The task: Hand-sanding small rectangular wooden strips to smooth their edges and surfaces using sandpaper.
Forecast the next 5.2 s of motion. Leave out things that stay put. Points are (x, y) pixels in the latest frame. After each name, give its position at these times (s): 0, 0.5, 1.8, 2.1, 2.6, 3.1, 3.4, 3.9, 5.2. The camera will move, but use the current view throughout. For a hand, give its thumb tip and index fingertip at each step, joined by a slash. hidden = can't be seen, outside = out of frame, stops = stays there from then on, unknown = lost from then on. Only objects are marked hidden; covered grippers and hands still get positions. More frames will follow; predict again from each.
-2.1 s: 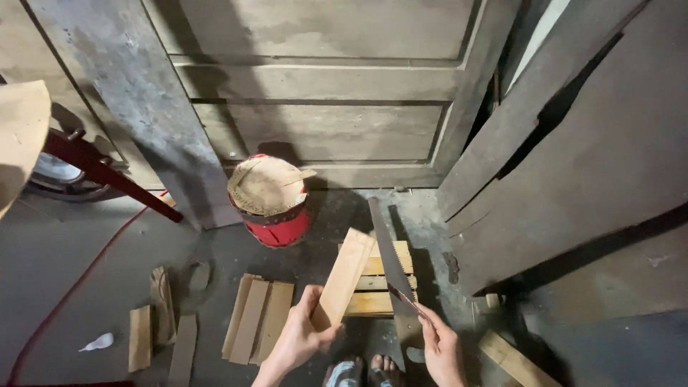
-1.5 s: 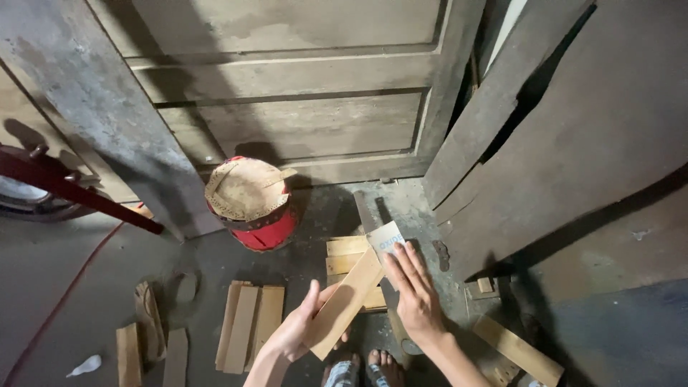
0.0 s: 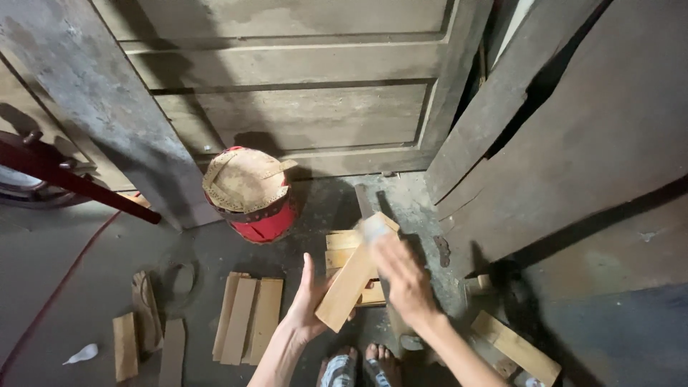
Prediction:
light wooden strip: (356, 273) (358, 279) (358, 266) (358, 268) (355, 271) (347, 265) (347, 257) stops
piece of sandpaper: (374, 231) (353, 265) (328, 301) (331, 296) (359, 236) (345, 235) (336, 235) (346, 228) (335, 242)
left hand: (307, 254)/(360, 270) (307, 257)/(358, 278) (305, 256)/(357, 272) (308, 259)/(354, 273) (312, 252)/(354, 267) (330, 264)/(349, 268) (328, 260)/(343, 265) stops
right hand: (389, 271)/(372, 248) (378, 289)/(363, 267) (359, 319)/(341, 306) (362, 313)/(341, 299) (377, 277)/(354, 253) (371, 266)/(349, 252) (369, 263)/(344, 251) (370, 251)/(351, 236) (362, 264)/(342, 254)

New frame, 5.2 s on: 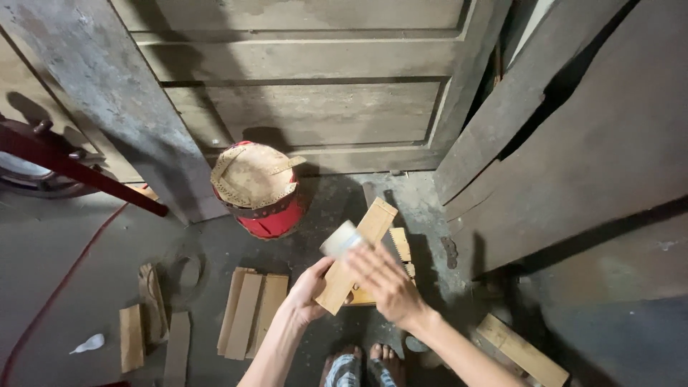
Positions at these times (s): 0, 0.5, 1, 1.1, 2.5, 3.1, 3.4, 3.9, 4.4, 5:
light wooden strip: (356, 256) (357, 258) (358, 254) (354, 259) (355, 258) (325, 263) (325, 262) (331, 257) (340, 254) (357, 256)
piece of sandpaper: (343, 242) (361, 231) (342, 262) (369, 231) (409, 236) (370, 273) (368, 265) (363, 264) (409, 236) (348, 264)
left hand: (338, 255)/(353, 263) (340, 255)/(357, 263) (337, 260)/(351, 265) (336, 256)/(353, 265) (336, 256)/(355, 260) (309, 265)/(331, 268) (310, 263)/(332, 265) (315, 259)/(337, 262) (320, 251)/(349, 257) (338, 260)/(351, 266)
right hand: (370, 265)/(350, 254) (381, 261)/(361, 250) (357, 289)/(346, 278) (378, 269)/(367, 255) (391, 256)/(372, 242) (409, 278)/(401, 272) (350, 300)/(358, 269) (366, 289)/(362, 268) (408, 257)/(405, 230) (366, 289)/(348, 273)

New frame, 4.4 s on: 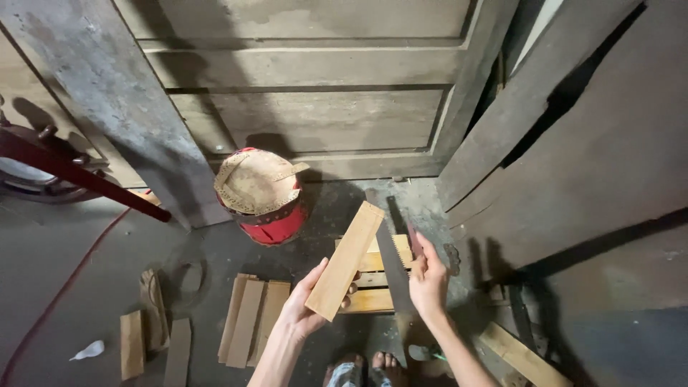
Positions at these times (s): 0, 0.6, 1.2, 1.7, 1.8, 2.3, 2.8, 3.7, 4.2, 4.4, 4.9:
light wooden strip: (345, 261) (361, 263) (359, 275) (359, 274) (356, 273) (358, 268) (358, 266) (362, 269) (377, 244) (384, 237) (373, 232)
piece of sandpaper: (414, 243) (354, 272) (377, 230) (409, 225) (382, 234) (352, 262) (346, 270) (429, 230) (479, 222) (462, 196) (369, 230)
left hand: (325, 259)/(354, 264) (343, 267)/(356, 273) (343, 266)/(363, 275) (340, 267)/(362, 274) (340, 270)/(359, 276) (341, 264)/(361, 271) (340, 266)/(356, 272) (351, 271)/(362, 277) (381, 270)/(385, 252) (381, 254)/(386, 226) (355, 228)/(372, 236)
right hand: (412, 265)/(410, 238) (372, 298)/(354, 281) (387, 264)/(372, 242) (413, 257)/(400, 235) (394, 267)/(379, 253) (371, 273)/(361, 267) (368, 278)/(358, 273) (441, 256)/(443, 224) (483, 252)/(493, 206) (461, 221)/(467, 187) (385, 257)/(373, 242)

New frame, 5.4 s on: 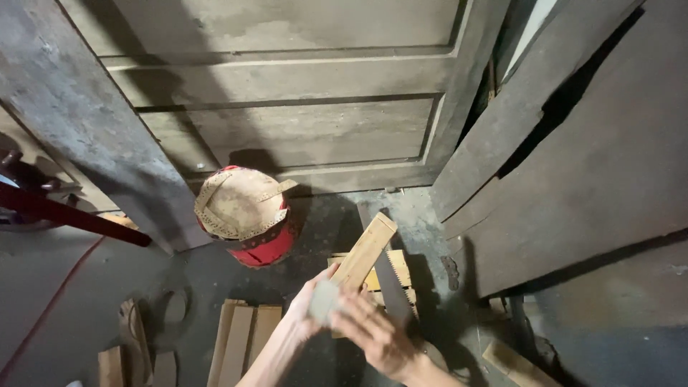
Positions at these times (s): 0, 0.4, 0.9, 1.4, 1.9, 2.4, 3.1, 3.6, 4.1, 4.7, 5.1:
light wooden strip: (357, 263) (348, 270) (343, 280) (342, 286) (342, 287) (345, 286) (341, 295) (336, 282) (340, 285) stops
piece of sandpaper: (326, 302) (313, 302) (344, 252) (382, 235) (391, 237) (356, 254) (415, 227) (404, 221) (368, 243) (319, 283) (308, 306)
left hand: (336, 268)/(346, 274) (331, 277)/(344, 276) (326, 285)/(342, 293) (326, 279)/(349, 288) (325, 280)/(347, 290) (327, 283)/(344, 289) (321, 290)/(340, 293) (318, 277)/(342, 286) (323, 280)/(341, 287) (325, 283)/(342, 291) (322, 286)/(341, 293)
right hand: (360, 312)/(345, 301) (349, 313)/(331, 303) (374, 283)/(349, 272) (390, 259)/(372, 239) (397, 275)/(380, 251) (366, 282)/(357, 260) (414, 266)/(400, 235) (403, 257)/(396, 228) (387, 276)/(369, 248) (348, 298)/(327, 285) (328, 323)/(320, 312)

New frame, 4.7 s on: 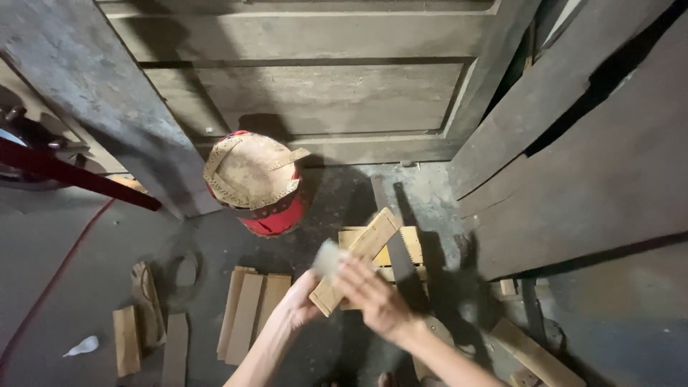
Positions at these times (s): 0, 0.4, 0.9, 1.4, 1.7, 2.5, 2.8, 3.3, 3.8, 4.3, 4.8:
light wooden strip: (355, 260) (353, 260) (350, 263) (346, 268) (355, 263) (361, 266) (358, 271) (350, 269) (316, 286) (268, 321) (268, 321)
piece of sandpaper: (330, 260) (317, 283) (326, 283) (352, 256) (331, 280) (374, 238) (410, 221) (403, 227) (380, 254) (376, 266) (378, 270)
left hand: (334, 259)/(351, 268) (331, 262)/(350, 270) (332, 262)/(348, 270) (328, 267)/(344, 271) (330, 262)/(350, 270) (341, 263)/(360, 270) (339, 266)/(356, 273) (335, 263)/(357, 269) (307, 290)/(314, 289) (265, 325)/(245, 311) (202, 356)/(175, 360)
right hand: (359, 276)/(338, 262) (337, 301)/(330, 290) (364, 297)/(338, 289) (372, 282)/(354, 275) (354, 295)/(340, 283) (387, 270)/(378, 252) (414, 251)/(398, 227) (408, 262)/(399, 248) (401, 280)/(381, 262) (397, 290)/(379, 274) (400, 292)/(381, 277)

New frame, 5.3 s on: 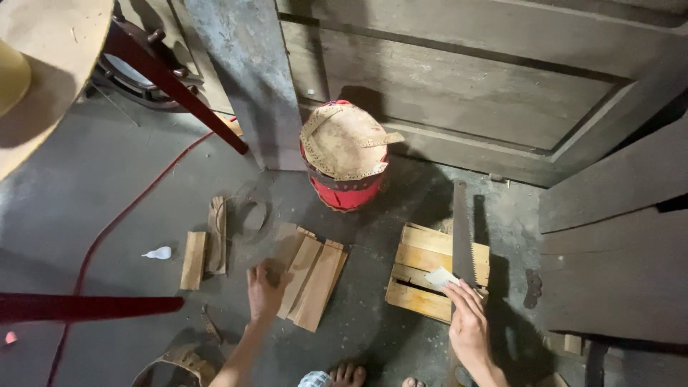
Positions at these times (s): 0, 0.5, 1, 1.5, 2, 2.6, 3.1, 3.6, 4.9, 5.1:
piece of sandpaper: (442, 279) (451, 281) (448, 282) (447, 281) (450, 284) (440, 284) (438, 290) (438, 290) (451, 342) (472, 344)
short wooden block: (193, 260) (193, 260) (196, 253) (214, 242) (317, 252) (203, 266) (201, 271) stops
bunch of thin wooden slats: (217, 234) (217, 234) (217, 234) (217, 234) (217, 234) (217, 234) (222, 228) (213, 252) (440, 277) (448, 278)
left hand: (286, 275)/(266, 262) (213, 264)/(173, 260) (215, 273)/(184, 268) (233, 262)/(232, 257) (300, 263)/(316, 255) (218, 262)/(183, 268) (241, 251)/(210, 246) (219, 256)/(216, 261) (386, 266)/(406, 304) (396, 261)/(406, 304)
right hand: (461, 309)/(446, 287) (468, 311)/(453, 290) (466, 310)/(451, 290) (465, 308)/(451, 287) (470, 313)/(453, 293) (466, 309)/(444, 294) (465, 315)/(443, 299) (464, 316)/(445, 298) (458, 288)/(439, 280) (460, 294)/(456, 291)

